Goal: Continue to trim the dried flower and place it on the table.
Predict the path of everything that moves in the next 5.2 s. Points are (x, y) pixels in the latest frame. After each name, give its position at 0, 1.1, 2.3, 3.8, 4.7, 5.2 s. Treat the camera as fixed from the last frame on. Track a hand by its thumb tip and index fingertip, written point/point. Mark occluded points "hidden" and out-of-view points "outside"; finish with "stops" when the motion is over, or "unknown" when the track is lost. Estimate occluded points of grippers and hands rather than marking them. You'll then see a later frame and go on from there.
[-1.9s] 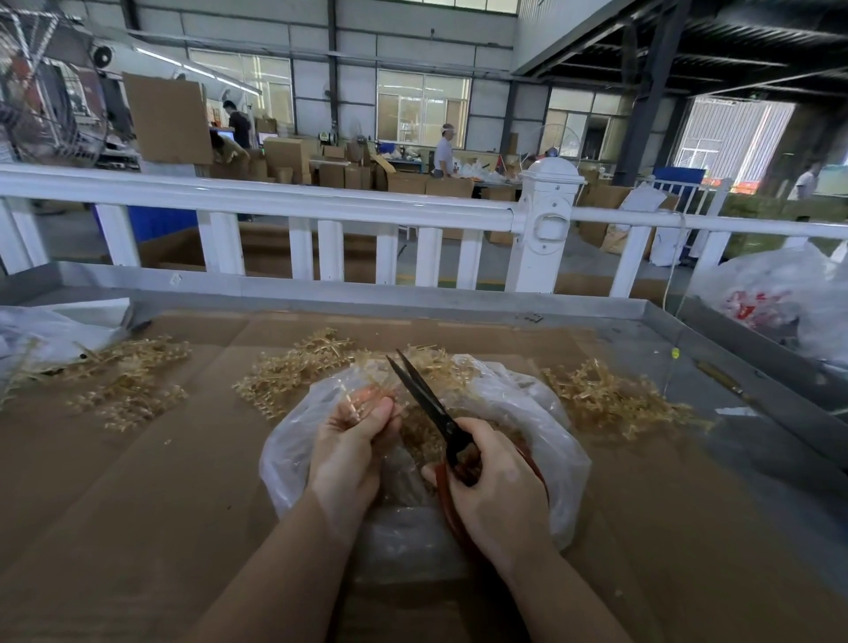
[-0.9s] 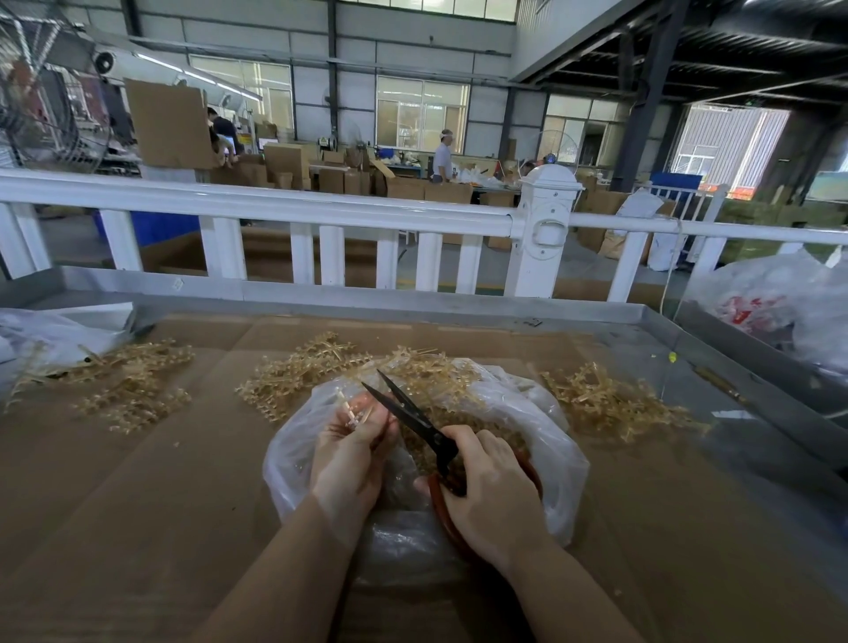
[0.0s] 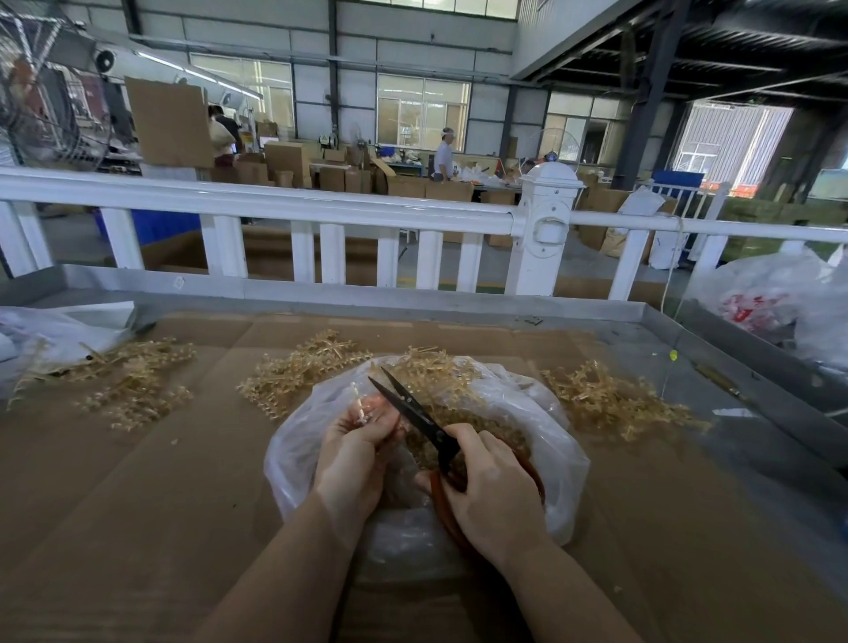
red-handled scissors: (448, 447) (450, 444) (453, 440) (469, 428) (456, 437) (451, 441)
golden dried flower sprig: (375, 416) (382, 418) (383, 420) (391, 403) (392, 406) (389, 415)
right hand: (410, 470)/(437, 426) (420, 463)/(441, 426) (421, 459)/(448, 420) (449, 453)/(474, 418) (430, 448)/(442, 419) (419, 457)/(439, 420)

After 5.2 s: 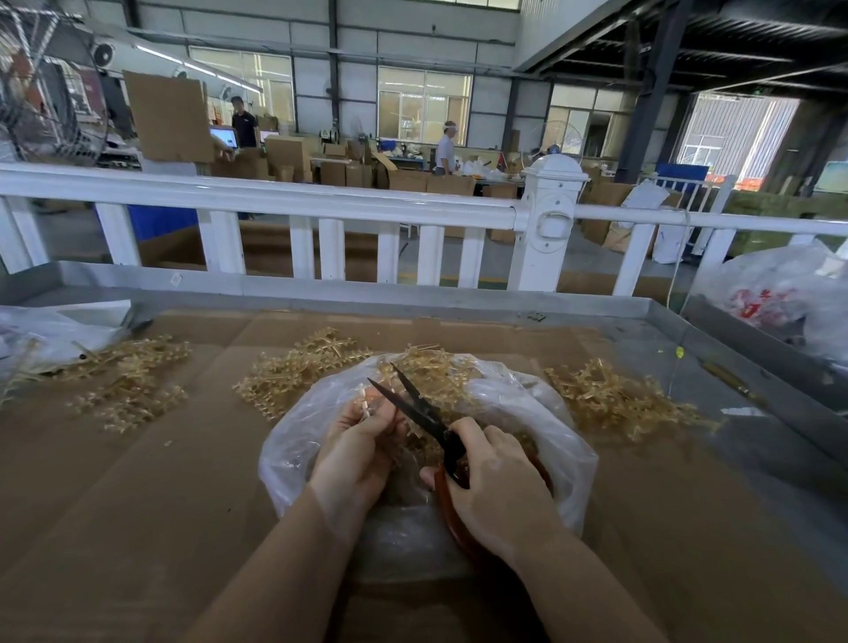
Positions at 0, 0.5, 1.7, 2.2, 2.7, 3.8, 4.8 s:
left hand: (397, 408)/(399, 395) (395, 410)/(395, 395) (408, 407)/(403, 402) (398, 403)/(404, 387) (392, 400)/(391, 388) (397, 407)/(398, 412) (382, 397)/(387, 393)
right hand: (419, 460)/(440, 422) (425, 445)/(432, 413) (426, 439)/(433, 425) (430, 447)/(435, 429) (430, 463)/(441, 436) (416, 467)/(442, 437) (429, 473)/(445, 441)

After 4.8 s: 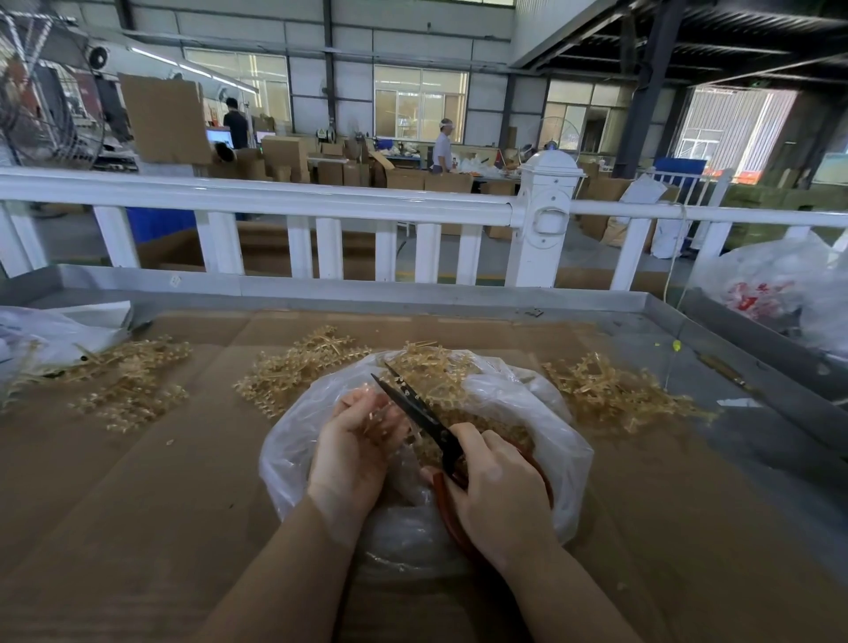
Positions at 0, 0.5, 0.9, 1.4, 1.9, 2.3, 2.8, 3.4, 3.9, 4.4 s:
golden dried flower sprig: (388, 420) (386, 421) (389, 417) (388, 418) (378, 406) (390, 405) (396, 422) (391, 424) (396, 428) (403, 426)
left hand: (381, 393)/(385, 389) (381, 383)/(389, 394) (369, 385)/(372, 385) (381, 398)/(378, 390) (363, 394)/(394, 387) (395, 408)/(385, 384) (390, 413)/(397, 384) (383, 399)/(385, 393) (389, 407)/(398, 404) (400, 407)/(410, 406)
right hand: (427, 467)/(443, 435) (419, 468)/(432, 429) (417, 468)/(432, 426) (417, 468)/(430, 428) (417, 466)/(430, 431) (418, 466)/(439, 434) (419, 469)/(443, 440) (419, 469)/(436, 433) (421, 464)/(440, 429) (417, 456)/(438, 417)

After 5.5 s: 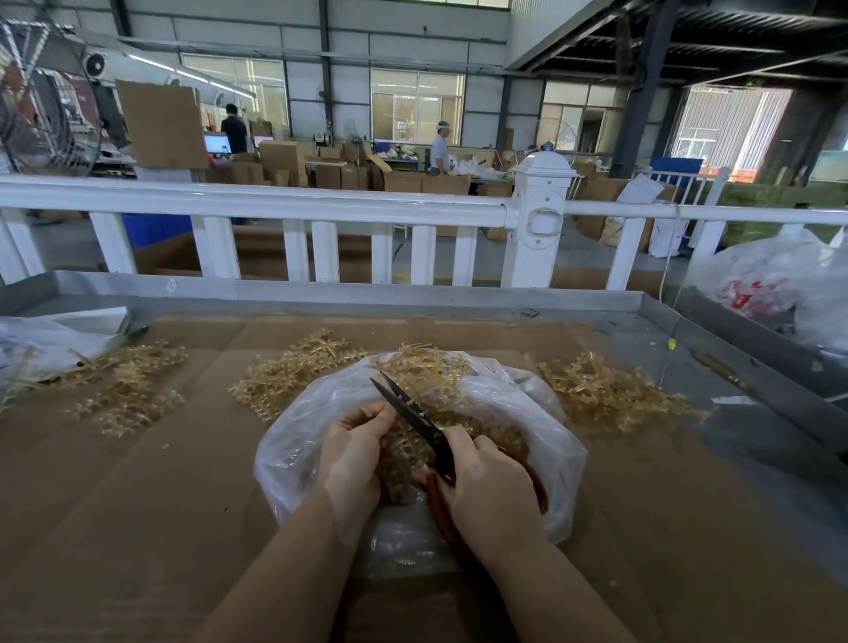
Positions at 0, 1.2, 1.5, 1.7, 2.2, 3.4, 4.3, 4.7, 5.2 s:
red-handled scissors: (441, 447) (445, 444) (453, 433) (456, 430) (454, 426) (455, 439) (443, 446) stops
golden dried flower sprig: (401, 430) (401, 424) (397, 414) (399, 411) (399, 406) (402, 417) (392, 419) stops
left hand: (397, 409)/(400, 407) (390, 402)/(393, 404) (390, 436)/(388, 385) (393, 423)/(374, 382) (369, 387)/(373, 387) (399, 421)/(402, 395) (384, 421)/(385, 382) (393, 421)/(373, 406) (393, 419)/(373, 404)
right hand: (415, 460)/(433, 420) (414, 453)/(437, 419) (428, 441)/(446, 403) (426, 437)/(448, 402) (422, 425)/(436, 412) (426, 450)/(450, 412) (414, 468)/(434, 424) (410, 465)/(433, 430) (406, 467)/(433, 432)

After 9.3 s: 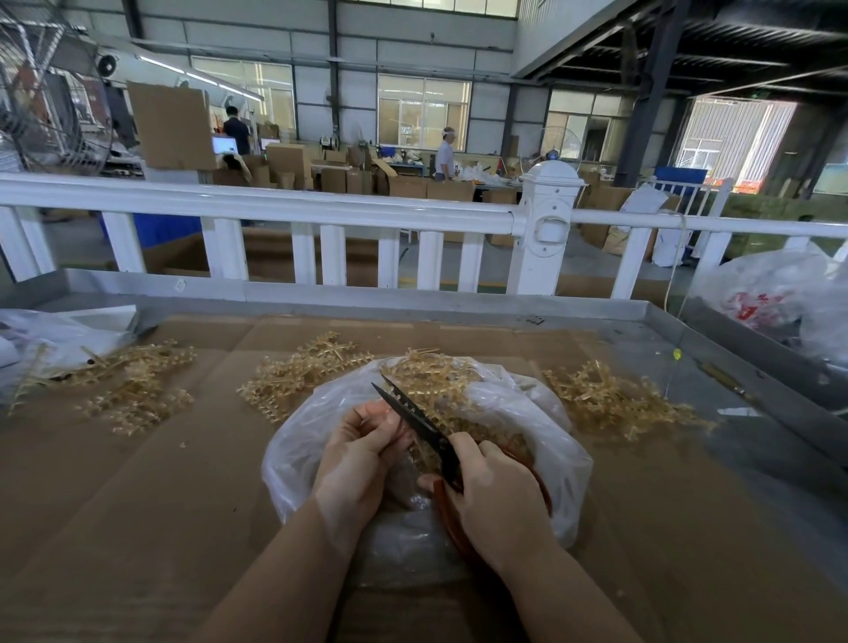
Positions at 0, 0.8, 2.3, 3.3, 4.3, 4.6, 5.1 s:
red-handled scissors: (447, 452) (448, 451) (452, 433) (498, 357) (508, 381) (505, 379) (479, 391)
golden dried flower sprig: (408, 427) (412, 431) (412, 409) (433, 363) (440, 402) (433, 395) (426, 407)
left hand: (397, 417)/(394, 406) (408, 424)/(409, 417) (400, 392)/(407, 393) (424, 367)/(399, 347) (454, 413)/(446, 403) (426, 391)/(430, 396) (456, 420)/(440, 423)
right hand: (414, 467)/(439, 429) (415, 465)/(438, 427) (417, 436)/(437, 425) (475, 384)/(472, 356) (473, 392)/(476, 372) (467, 390)/(473, 373) (447, 404)/(452, 384)

